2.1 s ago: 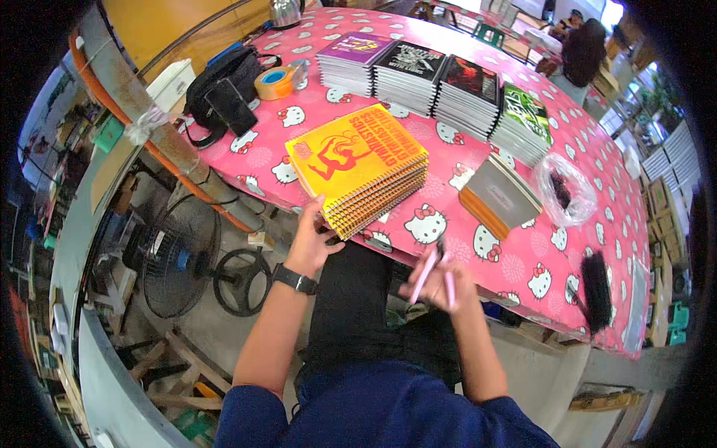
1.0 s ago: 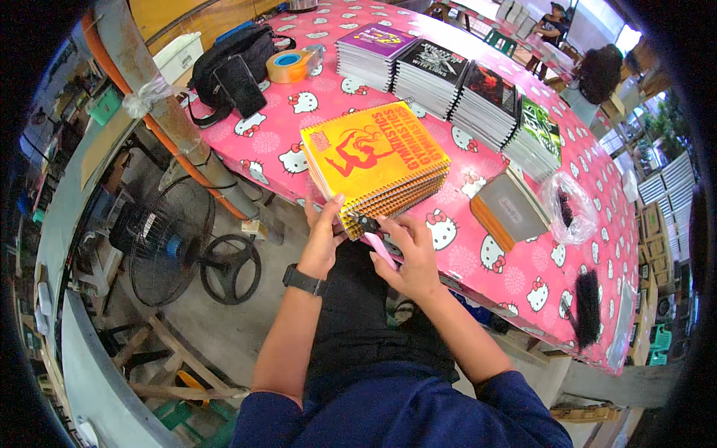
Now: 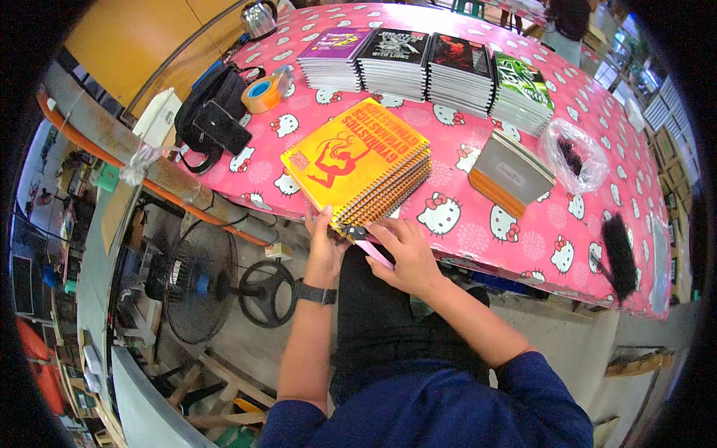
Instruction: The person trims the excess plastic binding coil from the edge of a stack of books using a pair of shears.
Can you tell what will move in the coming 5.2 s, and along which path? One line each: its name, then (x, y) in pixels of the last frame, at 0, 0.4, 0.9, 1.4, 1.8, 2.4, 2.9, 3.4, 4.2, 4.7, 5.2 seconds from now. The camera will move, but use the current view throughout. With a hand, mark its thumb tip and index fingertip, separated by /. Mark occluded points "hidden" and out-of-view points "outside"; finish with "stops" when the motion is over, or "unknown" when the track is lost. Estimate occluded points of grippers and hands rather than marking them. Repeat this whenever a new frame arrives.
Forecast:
pink-handled shears: (367, 243) (367, 245) (381, 250) (381, 259) (386, 255) (388, 256) (389, 261) (390, 261) (381, 262) stops
right hand: (374, 262)/(372, 226) (367, 261)/(359, 247) (373, 267)/(370, 238) (366, 263)/(356, 260) (372, 267)/(373, 240) (377, 269)/(377, 243) (376, 276)/(378, 246) (379, 276)/(381, 249) (384, 279)/(384, 246) (386, 276)/(385, 247) (385, 271)/(380, 258)

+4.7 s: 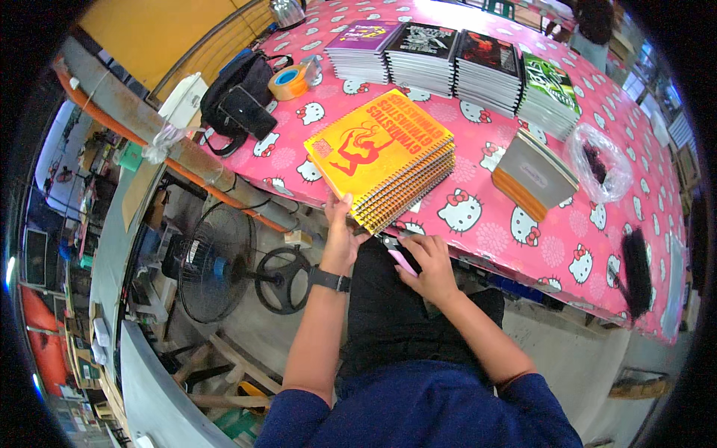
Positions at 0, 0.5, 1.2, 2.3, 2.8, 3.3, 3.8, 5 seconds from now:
stack of yellow spiral notebooks: (381, 157) (381, 157) (381, 157) (381, 157) (395, 163) (414, 170) (413, 165) (411, 156)
pink-handled shears: (398, 253) (402, 252) (390, 254) (396, 255) (540, 236) (552, 239) stops
left hand: (343, 195)/(348, 191) (344, 193)/(350, 196) (330, 194)/(345, 193) (333, 193)/(353, 194) (375, 206)/(385, 205) (314, 187)/(336, 179) (392, 200)/(391, 188) (313, 196)/(320, 184)
right hand: (403, 269)/(404, 240) (402, 264)/(398, 251) (390, 270)/(394, 241) (397, 268)/(394, 252) (528, 242)/(544, 221) (480, 188)/(467, 174) (455, 142)/(436, 154) (467, 133)/(437, 147)

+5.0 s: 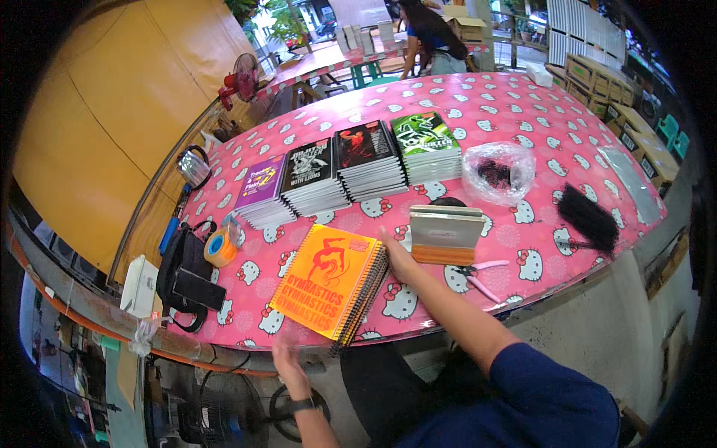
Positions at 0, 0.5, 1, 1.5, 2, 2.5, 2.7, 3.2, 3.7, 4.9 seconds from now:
pink-handled shears: (479, 276) (479, 276) (466, 275) (447, 301) (413, 333) (397, 343) (388, 345) (381, 348) (341, 342) (341, 341)
left hand: (275, 354)/(275, 341) (257, 308)/(276, 290) (293, 353)/(291, 345) (329, 340)/(316, 345) (342, 341)/(328, 339) (338, 343)/(326, 337) (337, 341)/(324, 337) (332, 345)/(325, 342) (310, 346)/(301, 337) (295, 343)/(307, 344)
right hand: (363, 238)/(348, 262) (364, 250)/(361, 247) (459, 291)/(465, 259) (457, 300)/(440, 297) (412, 347)/(396, 337) (394, 361)/(387, 345) (385, 361)/(382, 345) (378, 361)/(376, 347) (347, 344)/(350, 326) (352, 348)/(354, 331)

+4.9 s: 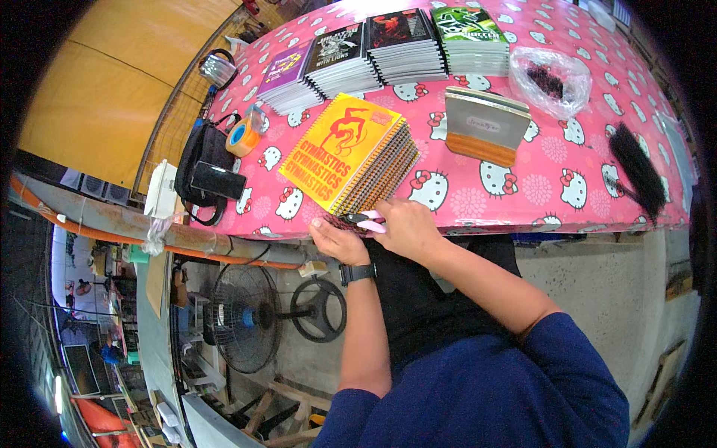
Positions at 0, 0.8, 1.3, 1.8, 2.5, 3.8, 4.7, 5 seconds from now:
pink-handled shears: (364, 220) (375, 220) (371, 225) (377, 225) (373, 226) (444, 177) (463, 167) (463, 167)
bunch of black coil offcuts: (336, 223) (340, 224) (336, 224) (339, 225) (341, 224) (332, 235) (456, 219) (568, 136)
left hand: (315, 220)/(329, 223) (310, 222)/(329, 219) (308, 223)/(329, 221) (315, 224)/(331, 220) (316, 221)/(331, 222) (315, 216)/(326, 227) (469, 208)/(467, 202) (449, 223)/(448, 211)
right hand: (378, 233)/(383, 214) (386, 235)/(391, 213) (381, 240)/(386, 222) (387, 240)/(392, 215) (382, 236)/(390, 224) (438, 186)/(452, 160) (472, 190)/(448, 191) (556, 128)/(547, 126)

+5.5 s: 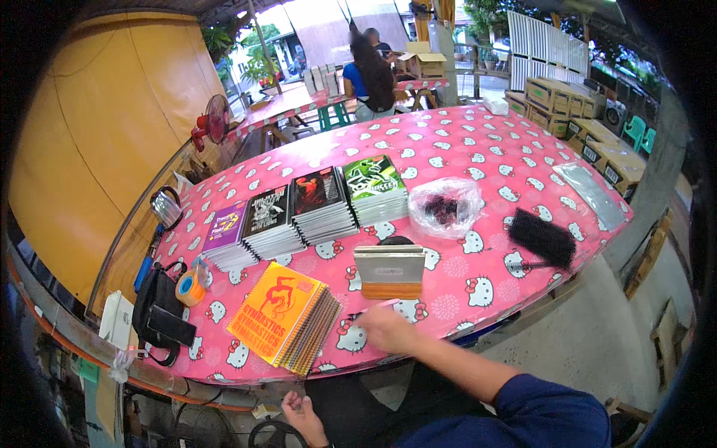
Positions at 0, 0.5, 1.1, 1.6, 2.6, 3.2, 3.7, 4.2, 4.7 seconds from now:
pink-handled shears: (361, 317) (370, 313) (367, 331) (318, 374) (318, 372) (321, 372) (324, 371) (326, 373) (318, 374)
left hand: (305, 397)/(291, 392) (301, 377)/(282, 370) (305, 372)/(299, 369) (306, 372)/(297, 367) (307, 375)/(297, 369) (309, 376)/(301, 371) stops
right hand: (371, 324)/(361, 317) (359, 347)/(355, 318) (379, 327)/(374, 328) (341, 371)/(332, 352) (339, 370)/(331, 352) (345, 369)/(336, 353) (343, 370)/(338, 358) (345, 373)/(337, 356) (335, 373)/(335, 362)

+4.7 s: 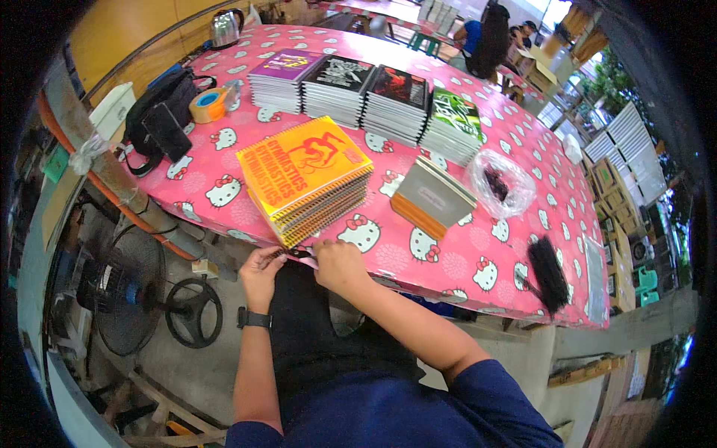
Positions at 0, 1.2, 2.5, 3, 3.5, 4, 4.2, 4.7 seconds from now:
pink-handled shears: (305, 256) (392, 232) (392, 232) (392, 232) (392, 232) (386, 234) (381, 235) (308, 247)
clear plastic bag of coil scraps: (500, 184) (500, 184) (500, 184) (496, 203) (510, 213) stops
bunch of black coil offcuts: (272, 256) (369, 269) hidden hidden hidden hidden hidden hidden
left hand: (283, 258)/(278, 248) (368, 279)/(373, 256) outside outside (230, 203)/(229, 193) (254, 194)/(246, 180) (246, 189)/(245, 168) (292, 189)/(295, 168)
right hand: (317, 264)/(324, 254) (378, 249)/(361, 252) (463, 243)/(472, 231) (508, 232)/(509, 231) (363, 273)/(374, 236) (392, 260)/(406, 226) (382, 257)/(386, 236) (312, 262)/(311, 227)

